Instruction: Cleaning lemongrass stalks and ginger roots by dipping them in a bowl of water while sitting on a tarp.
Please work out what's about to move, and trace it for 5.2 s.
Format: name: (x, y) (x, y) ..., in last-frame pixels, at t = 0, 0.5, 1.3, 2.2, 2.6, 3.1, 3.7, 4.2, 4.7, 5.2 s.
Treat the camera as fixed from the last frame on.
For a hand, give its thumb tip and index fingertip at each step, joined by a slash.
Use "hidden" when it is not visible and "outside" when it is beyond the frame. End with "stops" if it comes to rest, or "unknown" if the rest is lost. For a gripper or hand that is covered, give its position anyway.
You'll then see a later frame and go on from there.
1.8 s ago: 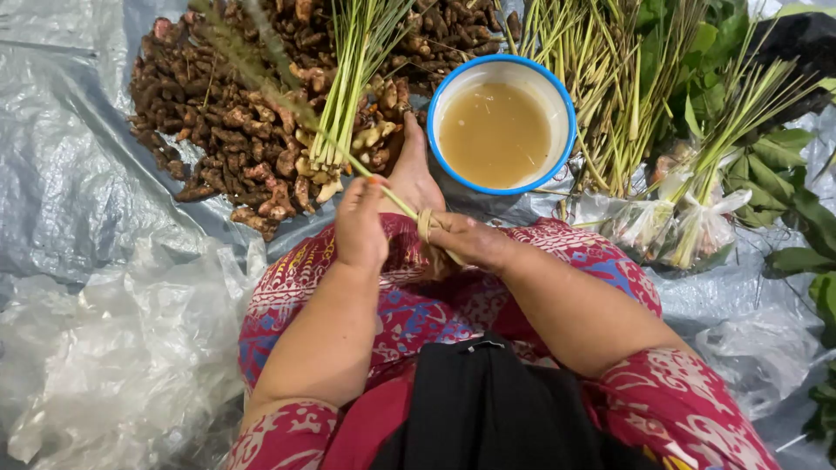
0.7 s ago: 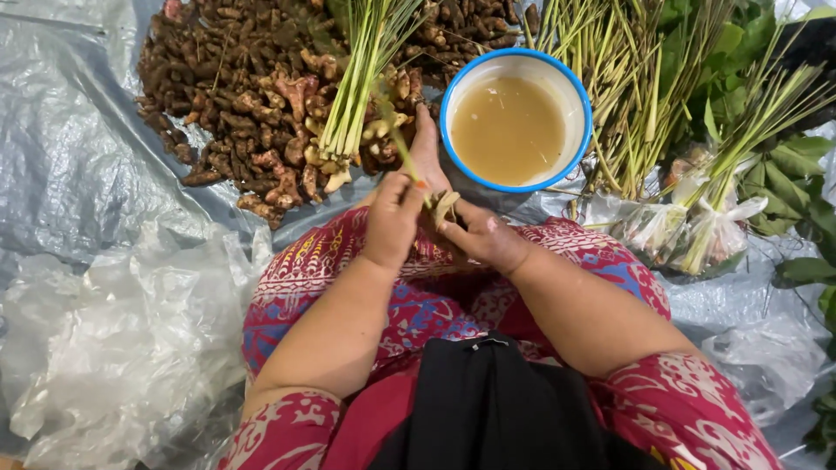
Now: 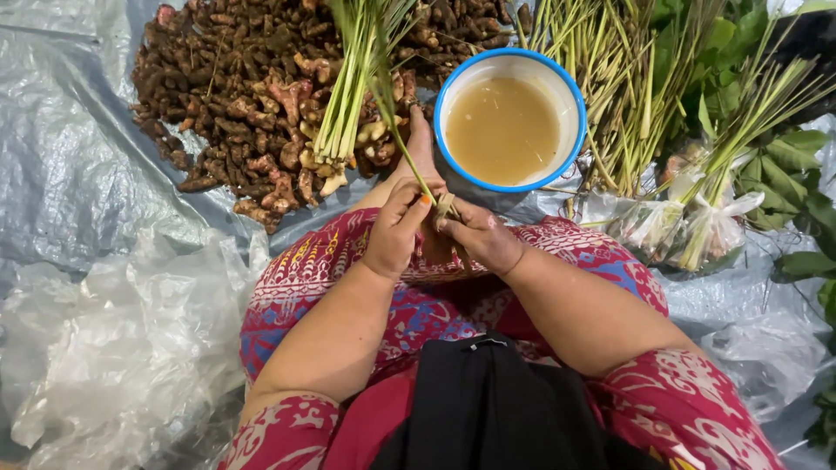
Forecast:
tan wiping cloth: (445, 213) (433, 219) (442, 224) (437, 230) (442, 235) (445, 210) (461, 193) (541, 153) (581, 139) (613, 136)
lemongrass stalk: (397, 137) (389, 139) (376, 145) (358, 138) (303, 144) (335, 137) (466, 145) (553, 141) (556, 152) (538, 162)
left hand: (431, 196)/(443, 192) (415, 188)/(422, 195) (418, 193)/(422, 197) (404, 183)/(406, 191) (346, 160)/(349, 170) (418, 191)/(422, 179) (460, 254)/(460, 247) (438, 239)/(430, 246) (411, 235)/(408, 241) (388, 227)/(388, 235)
right hand: (438, 224)/(428, 215) (440, 237)/(427, 228) (447, 241)/(430, 222) (445, 244)/(435, 236) (450, 245)/(437, 236) (431, 224)/(428, 209) (459, 200)/(451, 173) (559, 120)/(558, 139) (629, 114)/(603, 111) (657, 111)/(632, 109)

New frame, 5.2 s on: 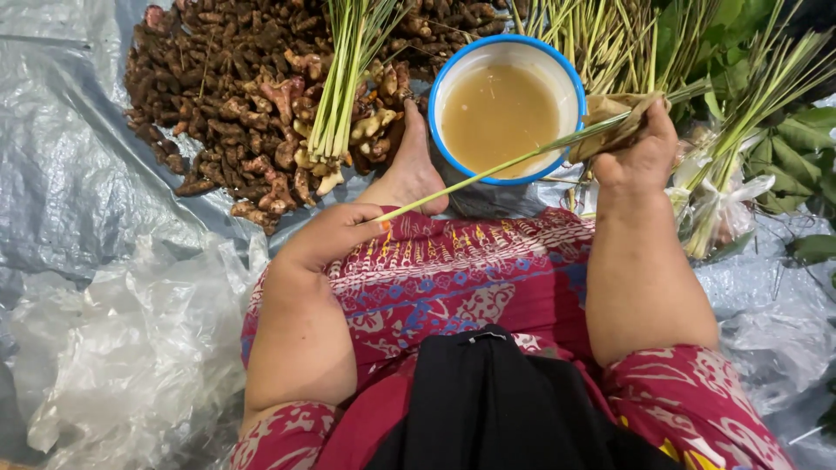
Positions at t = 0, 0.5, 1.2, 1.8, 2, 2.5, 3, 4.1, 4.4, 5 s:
tan wiping cloth: (614, 123) (617, 124) (513, 169) (556, 142) (594, 129) (653, 122) (581, 130) (515, 163) (547, 149) (644, 126)
lemongrass stalk: (536, 153) (397, 80) (556, 134) (578, 130) (568, 141) (535, 160) (447, 104) (563, 118) (568, 124) (485, 145)
left hand: (383, 225)/(384, 233) (382, 196)/(389, 212) (448, 233)/(440, 242) (424, 229)/(415, 238) (408, 227)/(400, 237) (382, 222)/(383, 235) (381, 187)/(386, 217) (447, 218)/(459, 233) (422, 222)/(429, 227) (337, 198)/(348, 211)
right hand: (659, 95)/(633, 93) (671, 91)/(628, 123) (510, 146)/(507, 147) (602, 106)/(584, 114) (636, 101)/(609, 100) (708, 103)/(683, 93) (612, 99)/(594, 97) (532, 138)/(528, 145) (565, 116)/(552, 121) (702, 109)/(675, 105)

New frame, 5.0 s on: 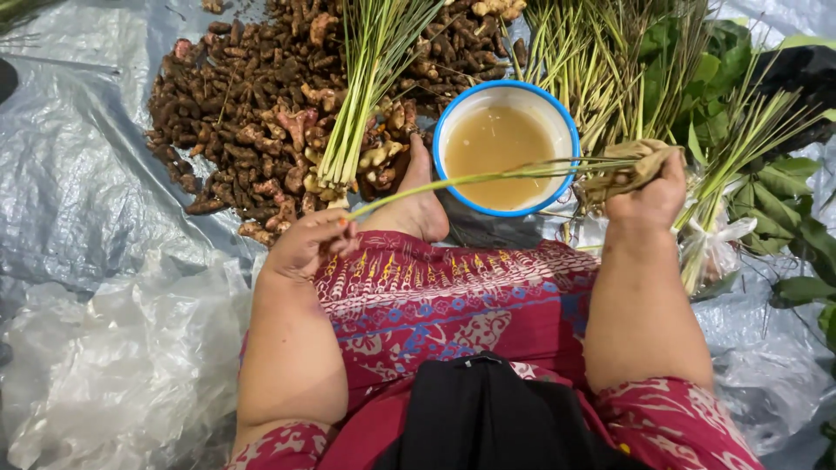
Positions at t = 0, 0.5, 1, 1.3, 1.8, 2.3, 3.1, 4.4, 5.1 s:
tan wiping cloth: (632, 167) (497, 203) (549, 180) (588, 171) (550, 186) (465, 211) (428, 251) (436, 244) (436, 242)
lemongrass stalk: (486, 178) (434, 156) (559, 175) (520, 176) (402, 85) (484, 175) (372, 131) (360, 101) hidden
left hand: (346, 220)/(355, 233) (426, 202)/(425, 149) (410, 242)/(418, 246) (364, 228)/(373, 239) (376, 205)/(390, 210) (439, 233)/(452, 228) (408, 214)/(414, 205) (346, 133)/(346, 117) (347, 136)/(350, 119)
right hand: (684, 154)/(659, 150) (512, 171)/(502, 169) (570, 158)/(567, 175) (639, 134)/(626, 145) (569, 155)/(561, 172) (451, 223)/(457, 236) (418, 260)/(427, 268) (435, 264)/(440, 267) (434, 260)/(443, 263)

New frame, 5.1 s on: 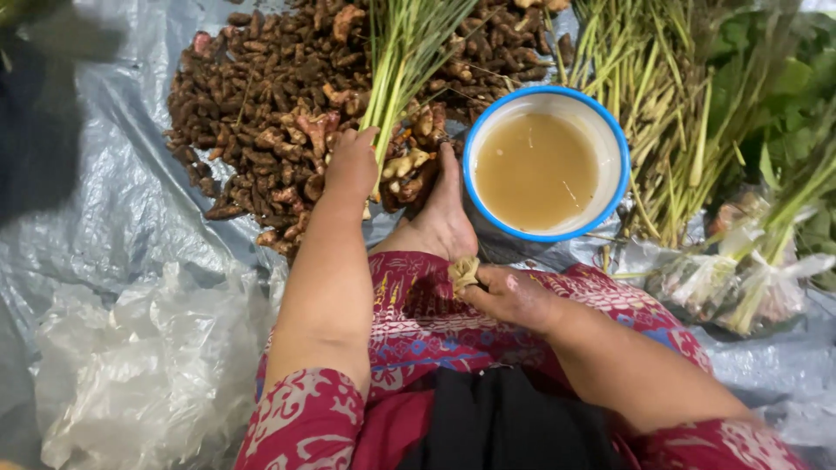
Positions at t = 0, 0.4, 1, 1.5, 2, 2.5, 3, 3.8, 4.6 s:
tan wiping cloth: (464, 274) (560, 207) (705, 153) (640, 140) (642, 132) (635, 128) (655, 155) (537, 310) (588, 255)
lemongrass stalk: hidden hidden hidden hidden hidden hidden hidden (612, 182) (440, 150)
left hand: (370, 149)/(374, 129) (441, 177)/(448, 156) (496, 262)/(506, 251) (486, 251)/(497, 243) (489, 254)/(497, 249) (485, 253)/(497, 247) (487, 251)/(495, 246) (508, 264)/(521, 250) (456, 254)/(459, 247)
right hand: (460, 295)/(470, 296) (535, 224)/(539, 233) (676, 164)/(677, 169) (632, 152)/(627, 150) (636, 133)/(639, 145) (625, 134)/(640, 141) (654, 127)/(654, 145) (546, 298)/(532, 297) (558, 266)/(560, 247)

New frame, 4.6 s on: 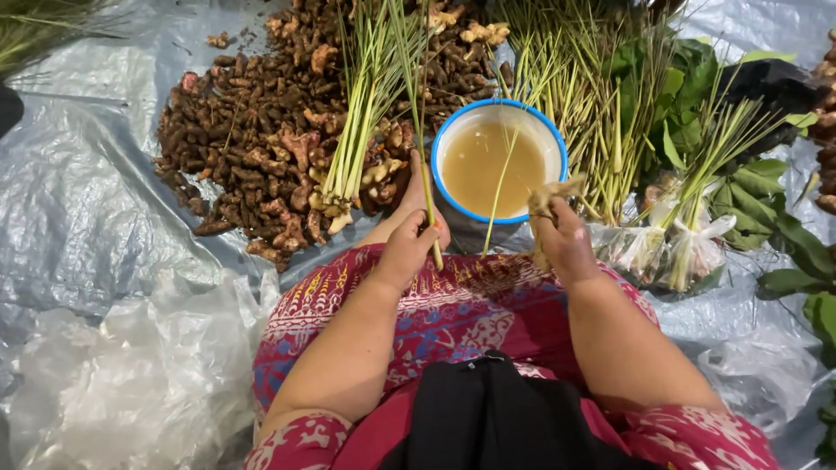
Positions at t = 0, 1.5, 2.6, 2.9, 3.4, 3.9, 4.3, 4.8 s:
tan wiping cloth: (549, 209) (473, 213) (481, 226) (532, 199) (593, 164) (443, 249) (455, 262) (466, 265)
lemongrass stalk: (419, 137) (507, 140) (340, 161) (335, 149) (374, 140) (355, 155) (351, 154) (318, 226)
left hand: (440, 226)/(442, 221) (457, 233)/(457, 231) (391, 195)/(398, 201) (369, 189)/(378, 194) (416, 200)/(418, 205) (418, 210)/(422, 214) (424, 209)/(428, 211) (451, 233)/(453, 235)
right hand: (526, 221)/(526, 207) (470, 201)/(471, 215) (479, 209)/(474, 224) (543, 180)/(540, 198) (557, 178)/(583, 179) (444, 248)/(450, 239) (457, 241)/(450, 251) (463, 228)/(460, 237)

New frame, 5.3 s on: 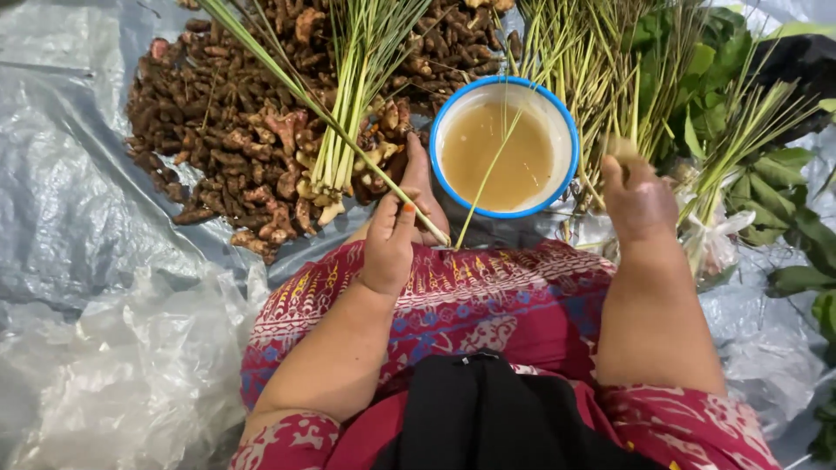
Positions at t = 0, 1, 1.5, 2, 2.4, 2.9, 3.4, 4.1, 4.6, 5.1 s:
tan wiping cloth: (619, 151) (462, 255) (565, 189) (614, 168) (493, 195) (478, 205) (580, 159) (608, 160) (518, 187) (608, 154)
lemongrass stalk: (340, 132) (324, 150) (367, 150) (498, 147) (508, 137) (519, 143) (565, 181) (470, 135) (552, 155) (550, 197)
left hand: (408, 206)/(417, 194) (428, 217)/(438, 212) (414, 219)/(425, 219) (469, 242)/(475, 241) (423, 136)/(451, 180) (482, 229)/(474, 240) (466, 253)/(469, 256) (425, 218)/(433, 218) (469, 248)/(470, 247) (437, 262)/(441, 264)
right hand: (593, 163)/(615, 183) (463, 245)/(451, 236) (577, 163)/(552, 167) (628, 178)/(625, 138) (501, 200)/(498, 192) (499, 195)/(515, 168) (594, 154)/(611, 130) (616, 148)/(630, 144) (525, 174)/(519, 173) (638, 141)/(626, 146)

